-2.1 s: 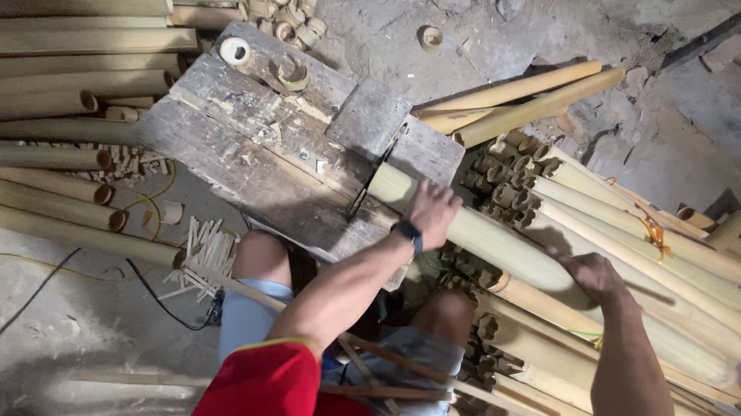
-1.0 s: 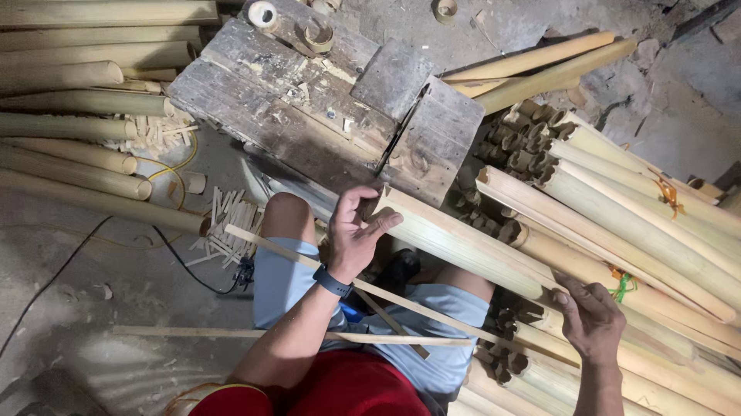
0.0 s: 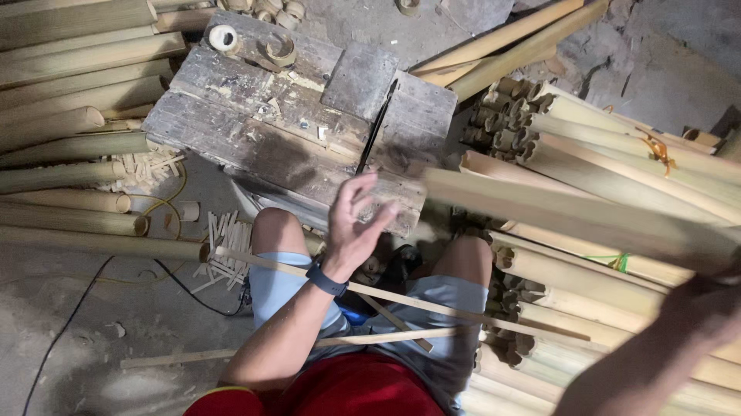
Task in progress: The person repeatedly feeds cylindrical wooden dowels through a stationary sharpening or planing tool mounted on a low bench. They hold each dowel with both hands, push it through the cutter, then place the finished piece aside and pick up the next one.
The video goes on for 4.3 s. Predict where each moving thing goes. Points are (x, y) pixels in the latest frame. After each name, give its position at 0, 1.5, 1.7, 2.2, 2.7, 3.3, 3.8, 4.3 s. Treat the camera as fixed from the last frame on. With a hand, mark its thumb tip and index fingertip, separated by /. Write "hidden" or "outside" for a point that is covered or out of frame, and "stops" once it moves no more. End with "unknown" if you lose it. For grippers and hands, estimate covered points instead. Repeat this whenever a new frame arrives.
pale green bamboo tube: (602, 225) (519, 200) (517, 194) (522, 189) (529, 190) (527, 183) (540, 184) (512, 193)
thin bamboo measuring strip: (591, 210) hidden hidden (531, 185) hidden hidden (548, 185) (518, 185)
left hand: (397, 207)/(375, 172) (440, 195)/(445, 155) (441, 192)/(445, 152) (428, 176)/(438, 151) (440, 165)/(445, 148) (450, 185)/(449, 141) (439, 167)/(446, 127) (354, 212)/(356, 181)
right hand: (734, 259)/(740, 255) (513, 229)/(524, 194) (514, 229)/(526, 196) (522, 228)/(542, 190) (528, 226)/(547, 199) (534, 222)/(542, 194) (541, 213)/(548, 192) (535, 208)/(552, 182)

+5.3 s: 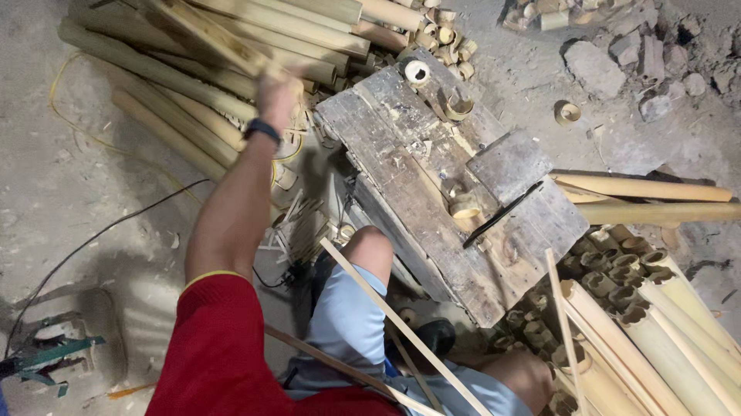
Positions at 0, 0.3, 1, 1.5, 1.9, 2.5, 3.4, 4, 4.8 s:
pale green bamboo tube: (208, 35) (248, 52) stops
thin bamboo measuring strip: (565, 360) (555, 358) outside outside outside outside outside outside outside
long thin bamboo strip: (405, 329) (405, 329) outside outside outside outside hidden hidden outside
flat thin bamboo strip: (336, 364) (336, 364) (335, 370) (370, 387) (392, 400) (334, 411) stops
left hand: (300, 76)/(294, 63) (440, 312)/(455, 270) (394, 413)/(413, 408) outside outside outside outside outside (415, 310)/(429, 312)

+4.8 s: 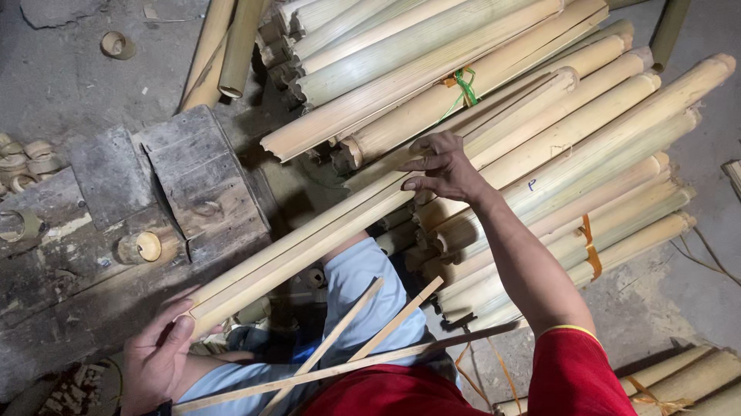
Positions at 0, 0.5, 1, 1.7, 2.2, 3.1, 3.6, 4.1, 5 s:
yellowish bamboo tube: (388, 196) (407, 159) (414, 127) (390, 106) (389, 96) (387, 86) (379, 80) (388, 81) (375, 144)
thin bamboo measuring strip: (382, 194) hidden hidden hidden hidden hidden hidden hidden (293, 165)
short bamboo end ring: (140, 247) (140, 247) (144, 228) hidden hidden hidden hidden hidden hidden
left hand: (183, 324)/(192, 307) (174, 262)/(155, 248) (111, 214)/(99, 210) (264, 190)/(230, 158) (251, 173)/(232, 145) (261, 167)/(227, 139) (246, 168)/(213, 136) (249, 170)/(223, 145) (134, 252)/(92, 263)
right hand: (408, 193)/(402, 168) (410, 177)/(392, 138) (394, 160)/(377, 118) (362, 142)/(348, 102) (345, 138)/(342, 92) (350, 134)/(359, 90) (328, 122)/(342, 85) (314, 104)/(353, 100) (362, 140)/(356, 126)

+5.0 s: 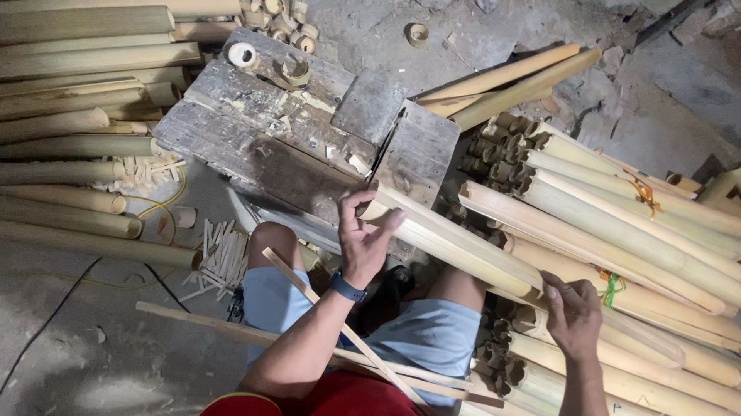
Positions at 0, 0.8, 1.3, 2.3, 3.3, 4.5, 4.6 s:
yellowish bamboo tube: (527, 283) (607, 275) (592, 202) (535, 265) (542, 258) (550, 265) (567, 286)
thin bamboo measuring strip: (521, 266) (602, 262) hidden hidden hidden (544, 235) (561, 249)
left hand: (401, 215)/(375, 195) (357, 155)/(349, 148) (435, 186)/(442, 115) (435, 231)/(446, 197) (440, 226)/(448, 194) (434, 223)/(444, 183) (401, 247)/(415, 208)
right hand: (548, 286)/(550, 273) (738, 367)/(740, 369) (601, 309)/(616, 266) (514, 274)/(523, 237) (515, 263)/(539, 238) (538, 238)/(547, 257) (552, 253)/(555, 252)

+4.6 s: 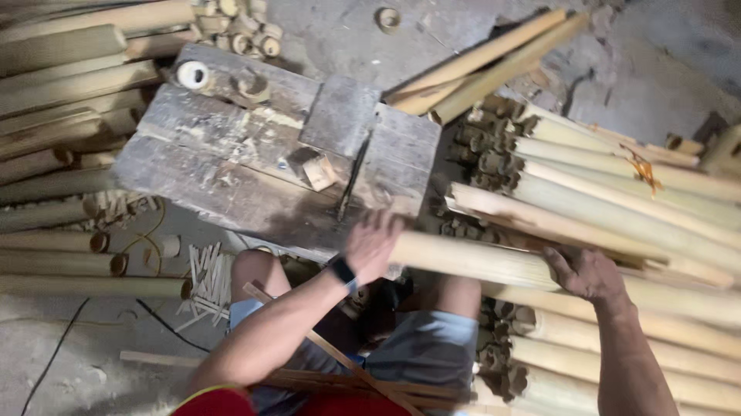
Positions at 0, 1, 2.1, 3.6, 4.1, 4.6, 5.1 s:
yellowish bamboo tube: (567, 275) (516, 80) stops
whitish bamboo tube with blue mark: (624, 408) (624, 408) (624, 408) (520, 387) (489, 390) (475, 392) (495, 329)
pinkish bamboo tube: (585, 233) (593, 257) (604, 299) hidden hidden hidden hidden
thin bamboo measuring strip: (556, 245) outside outside (454, 413) (419, 404) (482, 400) (518, 334)
long thin bamboo strip: (342, 358) (342, 358) (342, 358) outside (361, 405) (356, 370) (356, 370)
flat thin bamboo strip: (301, 378) (301, 378) (301, 378) (301, 378) outside (323, 404) (323, 404)
left hand: (388, 260)/(398, 218) (456, 239)/(479, 192) (495, 359)/(485, 337) (372, 345)/(376, 313) (324, 358)/(334, 323) (297, 344)/(311, 335) (357, 319)/(328, 253)
right hand: (546, 251)/(550, 247) outside outside outside outside (478, 413)/(482, 396) (507, 368)/(528, 334)

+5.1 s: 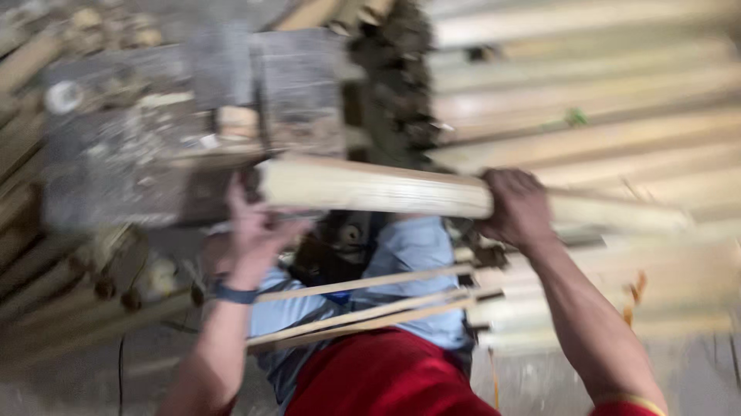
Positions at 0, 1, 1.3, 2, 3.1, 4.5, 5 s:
whitish bamboo tube with blue mark: (475, 199) (485, 112) (477, 110) (456, 96) (442, 80) (454, 81) (450, 88)
short tan bamboo ring: (237, 122) (236, 106) outside hidden hidden hidden hidden
left hand: (299, 229)/(246, 180) (224, 116)/(223, 65) (177, 66)/(139, 29) (343, 131)/(335, 96) (344, 121)/(328, 75) (351, 122)/(330, 76) (296, 101)/(232, 84)
right hand: (477, 221)/(482, 177) (455, 145)/(445, 96) (450, 138)/(441, 90) (441, 138)/(438, 86) (432, 105)/(455, 75) (430, 73)/(461, 89) (443, 71)/(467, 97)

